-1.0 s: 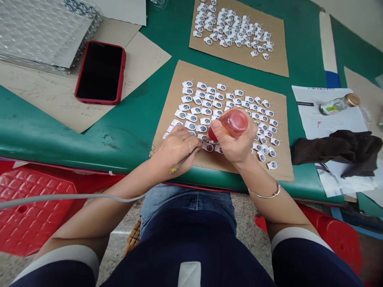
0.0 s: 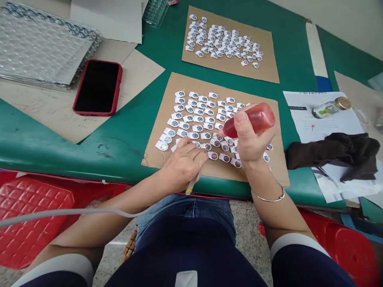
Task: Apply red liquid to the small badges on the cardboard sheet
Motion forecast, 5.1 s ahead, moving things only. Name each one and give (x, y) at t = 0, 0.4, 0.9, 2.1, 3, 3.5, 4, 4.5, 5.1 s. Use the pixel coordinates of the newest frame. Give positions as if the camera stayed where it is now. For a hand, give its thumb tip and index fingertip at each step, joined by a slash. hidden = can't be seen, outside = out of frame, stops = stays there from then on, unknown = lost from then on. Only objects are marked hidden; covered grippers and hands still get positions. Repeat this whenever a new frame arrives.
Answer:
red squeeze bottle: (248, 122) (234, 126) (227, 128) (229, 124) (231, 127) stops
thin metal tool with yellow end: (195, 176) (197, 186) (199, 190) (198, 188) (197, 187) (197, 188) (194, 178) (192, 173) (189, 166)
left hand: (198, 160)/(204, 163) (204, 161)/(205, 166) (208, 163)/(206, 167) (205, 162)/(205, 166) (206, 161)/(204, 168) (206, 161)/(203, 167) (200, 159)/(203, 164) (201, 157)/(205, 160) (204, 155)/(205, 158)
right hand: (236, 117)/(232, 111) (218, 124)/(223, 123) (209, 126)/(217, 127) (212, 123)/(221, 122) (212, 126)/(223, 125) (211, 127)/(222, 125) (210, 130)/(220, 126) stops

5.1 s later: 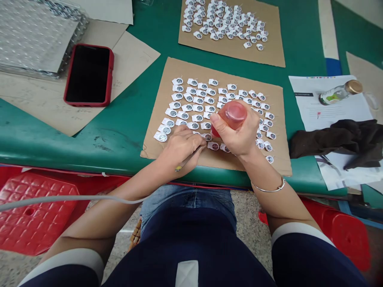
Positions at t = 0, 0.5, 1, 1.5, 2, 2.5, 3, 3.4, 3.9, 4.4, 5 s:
red squeeze bottle: (230, 116) (230, 117) (230, 117) (257, 106) (254, 87) (242, 96) (230, 102) (229, 103) (229, 103) (231, 99) (233, 101)
thin metal tool with yellow end: (189, 157) (189, 155) (188, 152) (186, 149) (199, 153) (201, 156) (206, 166) (207, 166) (207, 166) (205, 165) (201, 159)
left hand: (204, 145)/(205, 148) (202, 144)/(204, 148) (203, 144)/(205, 147) (203, 142)/(205, 144) (203, 136)/(208, 136) (201, 140)/(206, 140) (208, 137)/(207, 146) (209, 138)/(207, 147) (208, 137)/(207, 146) (207, 138)/(207, 147) (202, 139)/(205, 143)
right hand: (210, 117)/(220, 115) (210, 117)/(219, 115) (211, 118)/(220, 114) (248, 94)/(244, 104) (247, 69)/(246, 89) (229, 88)/(229, 93) (215, 101)/(219, 99) (211, 102)/(219, 101) (212, 100)/(220, 99) (214, 96)/(223, 95) (213, 102)/(225, 99)

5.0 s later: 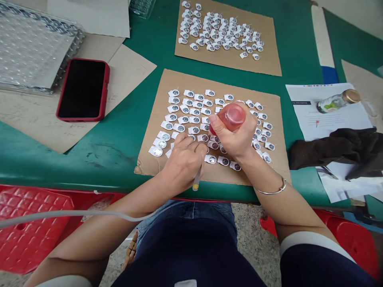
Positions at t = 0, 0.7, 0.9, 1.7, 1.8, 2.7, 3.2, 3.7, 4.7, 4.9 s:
red squeeze bottle: (229, 118) (231, 119) (231, 120) (231, 121) (231, 122) (230, 123) (230, 123) (233, 122) (266, 106) (264, 107)
thin metal tool with yellow end: (198, 175) (198, 173) (194, 164) (191, 157) (191, 156) (186, 150) (185, 148) (184, 147) (156, 106) (171, 118)
left hand: (199, 154)/(202, 157) (198, 153)/(203, 155) (201, 150)/(203, 152) (201, 149)/(204, 150) (201, 148)/(204, 149) (201, 145)/(202, 147) (200, 144)/(202, 145) (199, 144)/(201, 144) (181, 108)/(180, 106) (189, 120)/(188, 119)
right hand: (209, 118)/(221, 115) (210, 119)/(224, 116) (211, 120)/(224, 117) (211, 120)/(224, 118) (212, 120)/(224, 118) (211, 121)/(221, 118) (212, 122)/(222, 118) (219, 117)/(226, 116) (284, 89)/(271, 100) (284, 87)/(267, 101)

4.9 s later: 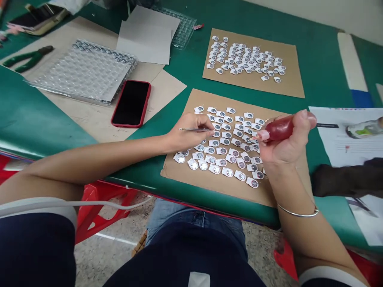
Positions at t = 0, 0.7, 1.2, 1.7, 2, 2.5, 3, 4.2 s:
red squeeze bottle: (286, 128) (264, 112) (281, 109) (277, 112) (274, 114) (262, 118) (251, 123) (252, 122)
thin metal tool with yellow end: (197, 130) (198, 153) (212, 156) (210, 161) (211, 161) (214, 172) (215, 175) (215, 175)
left hand: (213, 133)/(212, 132) (208, 145)/(209, 147) (220, 146)/(221, 148) (219, 149)/(222, 152) (219, 149)/(222, 151) (225, 149)/(219, 156) stops
right hand: (307, 112)/(289, 122) (269, 96)/(261, 109) (289, 90)/(278, 108) (275, 98)/(271, 114) (273, 100)/(269, 115) (256, 109)/(252, 117) (236, 121)/(240, 121) (237, 119)/(243, 119)

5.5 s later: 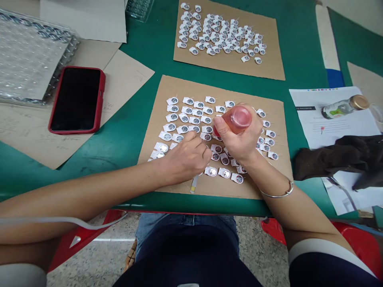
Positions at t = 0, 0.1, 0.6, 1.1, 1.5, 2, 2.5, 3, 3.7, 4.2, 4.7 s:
red squeeze bottle: (235, 120) (235, 121) (236, 122) (245, 119) (239, 120) (238, 122) (236, 123) (237, 124) (235, 125) (234, 125) (245, 120)
thin metal tool with yellow end: (196, 179) (196, 179) (195, 178) (195, 178) (195, 177) (193, 172) (189, 154) (188, 148) (185, 143) (183, 139) (182, 138)
left hand: (205, 149)/(201, 158) (205, 149)/(201, 158) (205, 149)/(200, 158) (207, 150)/(200, 157) (207, 149)/(201, 156) (203, 147)/(198, 156) (198, 145)/(200, 149) (203, 145)/(202, 147) (201, 143)/(201, 144) (200, 141)/(201, 142) (202, 141)/(202, 141)
right hand: (213, 119)/(226, 118) (213, 120)/(226, 118) (214, 120)/(227, 119) (226, 118)/(228, 116) (222, 115)/(231, 117) (218, 119)/(229, 119) (217, 120)/(228, 119) (218, 121)/(227, 120) (215, 123)/(225, 121) (214, 123)/(224, 123) (233, 114)/(234, 113)

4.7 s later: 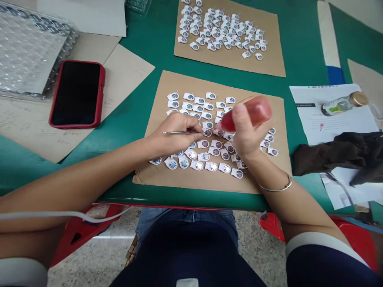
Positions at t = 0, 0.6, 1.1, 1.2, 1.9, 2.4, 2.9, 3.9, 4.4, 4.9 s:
red squeeze bottle: (245, 114) (264, 105) (261, 104) (260, 105) (239, 105) (236, 107) (235, 107) (237, 106) (237, 108) (238, 111)
thin metal tool with yellow end: (183, 133) (197, 132) (197, 139) (198, 142) (202, 159) (202, 164) (202, 165) (200, 158) (198, 149) (192, 141)
left hand: (202, 136)/(202, 136) (207, 130)/(208, 131) (204, 133)/(207, 133) (204, 135)/(206, 135) (206, 134)/(203, 144) (207, 136)/(204, 146) (208, 136)/(203, 146) (205, 135)/(202, 144) (206, 134)/(204, 138) (205, 132)/(205, 136)
right hand: (234, 108)/(235, 108) (261, 92)/(258, 104) (262, 89)/(257, 103) (259, 90)/(258, 102) (228, 97)/(229, 101) (220, 103)/(226, 105) (219, 103)/(225, 105) (220, 102)/(229, 103) (219, 106)/(229, 104) (219, 109)/(230, 107)

